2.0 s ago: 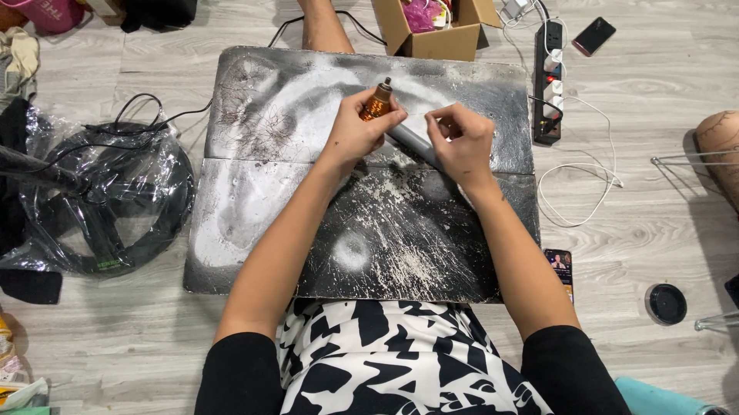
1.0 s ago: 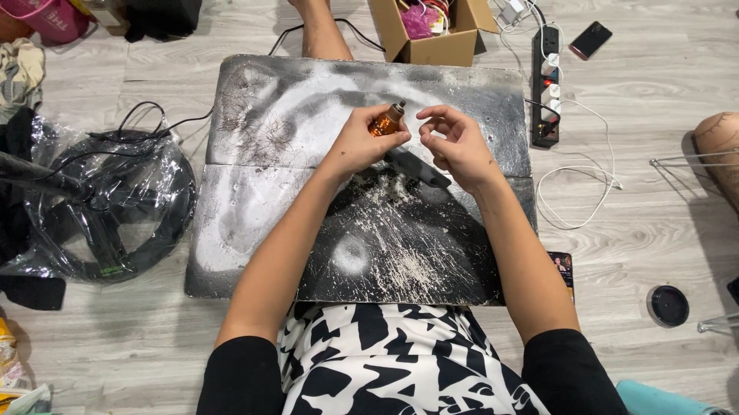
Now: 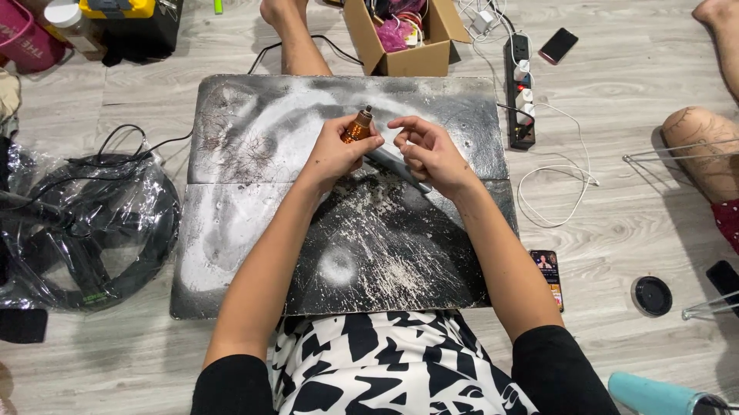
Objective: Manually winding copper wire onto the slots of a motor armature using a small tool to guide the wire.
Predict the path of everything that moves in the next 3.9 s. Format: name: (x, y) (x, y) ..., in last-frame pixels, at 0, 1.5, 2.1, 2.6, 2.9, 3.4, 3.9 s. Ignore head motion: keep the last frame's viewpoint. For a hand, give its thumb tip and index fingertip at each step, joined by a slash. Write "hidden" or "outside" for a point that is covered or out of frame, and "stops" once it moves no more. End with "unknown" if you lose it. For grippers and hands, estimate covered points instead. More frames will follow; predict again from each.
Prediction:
motor armature wound with copper wire: (358, 127) (354, 125) (359, 129) (370, 144) (383, 173) (386, 174) (375, 158)
left hand: (378, 141)/(373, 137) (374, 143)/(369, 139) (380, 144)/(375, 139) (389, 160)/(386, 156) (394, 187)/(393, 168) (395, 192)/(390, 168) (382, 173)/(383, 167)
right hand: (403, 150)/(391, 123) (408, 154)/(397, 116) (399, 150)/(398, 147) (401, 154)/(399, 152) (405, 155)/(402, 152) (412, 146)/(412, 145) (462, 111)/(459, 109)

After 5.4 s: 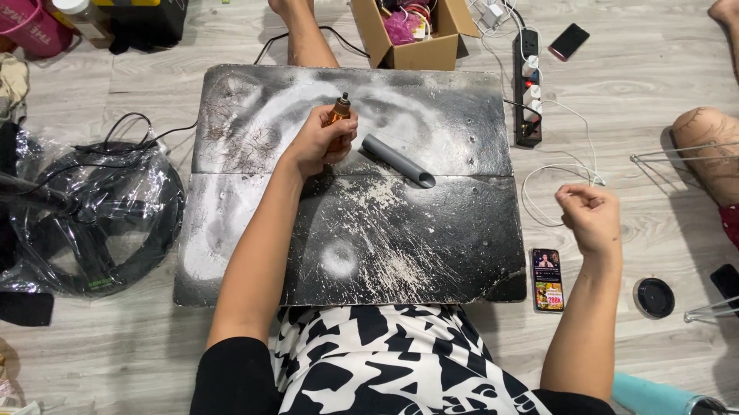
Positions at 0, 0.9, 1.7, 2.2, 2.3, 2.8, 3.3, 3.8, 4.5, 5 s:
motor armature wound with copper wire: (339, 114) (334, 106) (332, 106) (338, 107) (340, 106) (338, 106) (341, 109) (338, 108) (344, 116) (375, 145)
left hand: (357, 125)/(350, 127) (352, 108)/(348, 117) (351, 112)/(346, 118) (356, 116)/(346, 124) (357, 115)/(349, 123) (357, 113)/(348, 122) (360, 117)/(351, 126) (357, 116)/(348, 126) (365, 129)/(357, 134) (387, 158)/(385, 160)
right hand: (560, 196)/(560, 195) (533, 212)/(531, 209) (527, 221)/(531, 208) (539, 245)/(545, 224) (540, 253)/(540, 231) (535, 235)/(532, 212) (538, 220)/(538, 206) (546, 246)/(547, 208) (542, 242)/(535, 217) (399, 178)/(401, 161)

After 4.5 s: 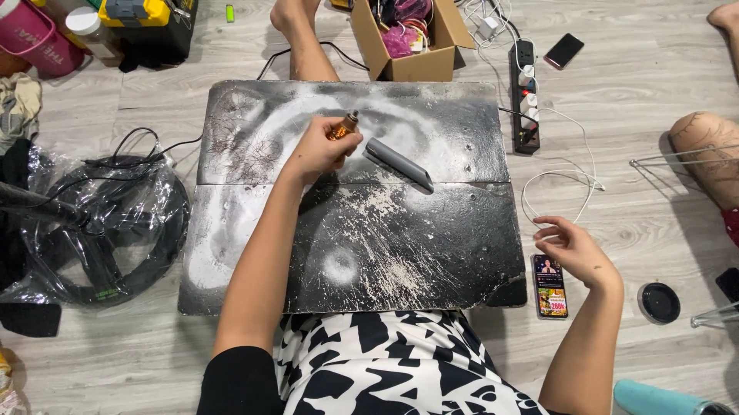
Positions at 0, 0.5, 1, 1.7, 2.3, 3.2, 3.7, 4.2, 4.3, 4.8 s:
motor armature wound with copper wire: (343, 128) (373, 154) (384, 178) (376, 168) (349, 190) (352, 209) (335, 183) (321, 181) (322, 186) (309, 197)
left hand: (363, 140)/(355, 145) (385, 167)/(383, 170) (391, 195)/(388, 193) (377, 187)/(376, 182) (354, 208)/(351, 205) (358, 231)/(346, 229) (342, 204)/(339, 198) (328, 204)/(329, 195) (326, 209)/(322, 206) (312, 215)/(308, 210)
right hand: (541, 247)/(534, 222) (396, 186)/(399, 170) (401, 170)/(399, 168) (394, 185)/(392, 184) (359, 199)/(363, 197) (377, 186)/(377, 186) (365, 191)/(363, 187) (367, 188)/(363, 184) (365, 189)/(362, 185) (356, 180)/(356, 177)

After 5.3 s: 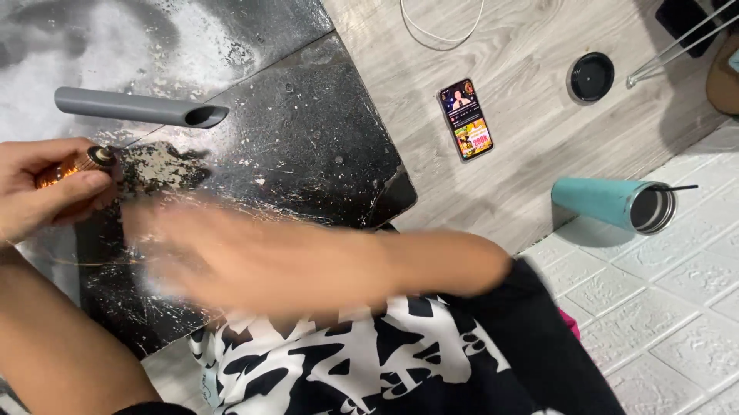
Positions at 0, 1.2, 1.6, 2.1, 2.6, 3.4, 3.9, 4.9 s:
motor armature wound with copper wire: (72, 169) (107, 165) (110, 166) (110, 168) (107, 170) (108, 164) (80, 166) (142, 252)
smartphone with lit screen: (465, 119) (441, 135) (438, 127) (432, 131) stops
left hand: (102, 182)/(115, 174) (140, 181)/(132, 191) (145, 181)/(134, 193) (139, 184)/(134, 193) (142, 188)/(132, 196) (144, 182)/(134, 193) (118, 186)/(118, 182) (155, 281)/(154, 272)
right hand: (164, 271)/(145, 249) (421, 167)/(439, 134) (425, 163)/(452, 121) (450, 165)/(451, 141) (445, 162)/(445, 131) (446, 170)/(449, 153) (454, 184)/(459, 147) (169, 209)/(173, 205)

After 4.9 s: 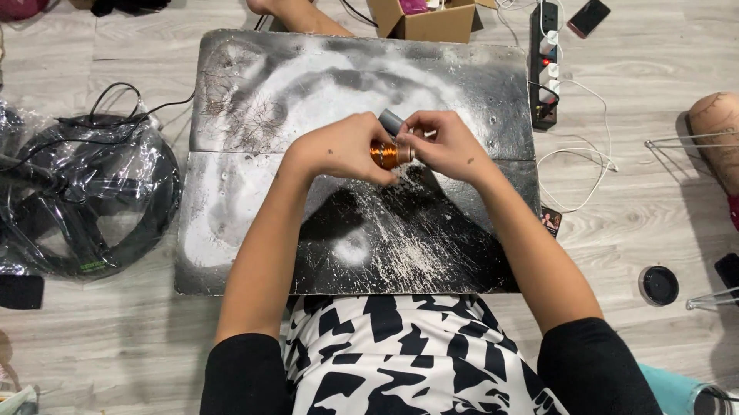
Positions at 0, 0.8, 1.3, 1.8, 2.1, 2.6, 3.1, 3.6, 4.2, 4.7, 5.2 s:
motor armature wound with copper wire: (389, 154) (382, 127) (365, 122) (369, 123) (374, 124) (363, 92) (366, 110) (378, 138) (366, 123) (363, 116) (374, 140)
left hand: (391, 175)/(383, 172) (386, 146)/(389, 136) (369, 138)/(375, 134) (380, 141)/(375, 130) (380, 142)/(382, 131) (373, 105)/(361, 102) (374, 132)/(370, 117) (382, 156)/(368, 150) (373, 146)/(361, 145) (369, 134)/(360, 132) (368, 160)/(366, 152)
right hand: (401, 139)/(400, 138) (406, 155)/(402, 153) (454, 114)/(446, 113) (399, 141)/(393, 86) (412, 99)/(397, 94) (393, 157)/(374, 153) (402, 140)/(392, 140) (387, 114)/(387, 119) (388, 130)/(377, 130) (385, 149)/(380, 150) (389, 123)/(384, 124)

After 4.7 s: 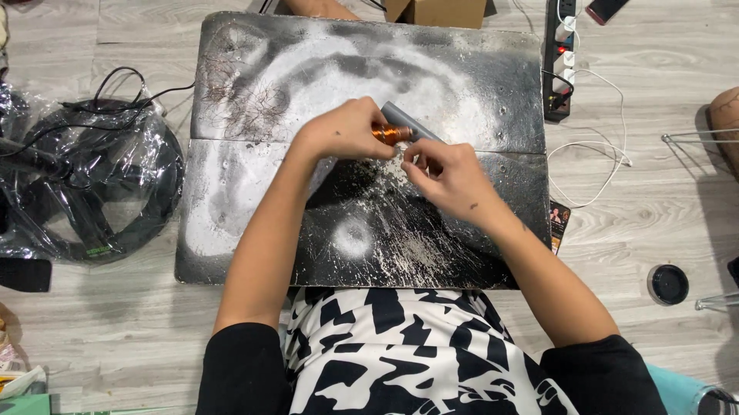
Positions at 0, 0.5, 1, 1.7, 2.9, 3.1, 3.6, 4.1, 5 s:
motor armature wound with copper wire: (391, 135) (398, 159) (400, 164) (404, 173) (403, 170) (399, 140) (399, 150) (404, 135) (400, 151)
left hand: (395, 152)/(385, 150) (390, 176)/(388, 170) (393, 180)/(394, 175) (395, 187)/(390, 186) (395, 188)/(389, 183) (400, 159)/(395, 156) (401, 169)/(391, 169) (421, 146)/(415, 151) (411, 170)/(409, 166)
right hand: (410, 166)/(405, 167) (417, 142)/(412, 143) (419, 138)/(415, 136) (425, 147)/(421, 145) (423, 148)/(422, 149) (417, 169)/(415, 167) (422, 160)/(416, 160) (418, 152)/(417, 153) (417, 150)/(417, 150)

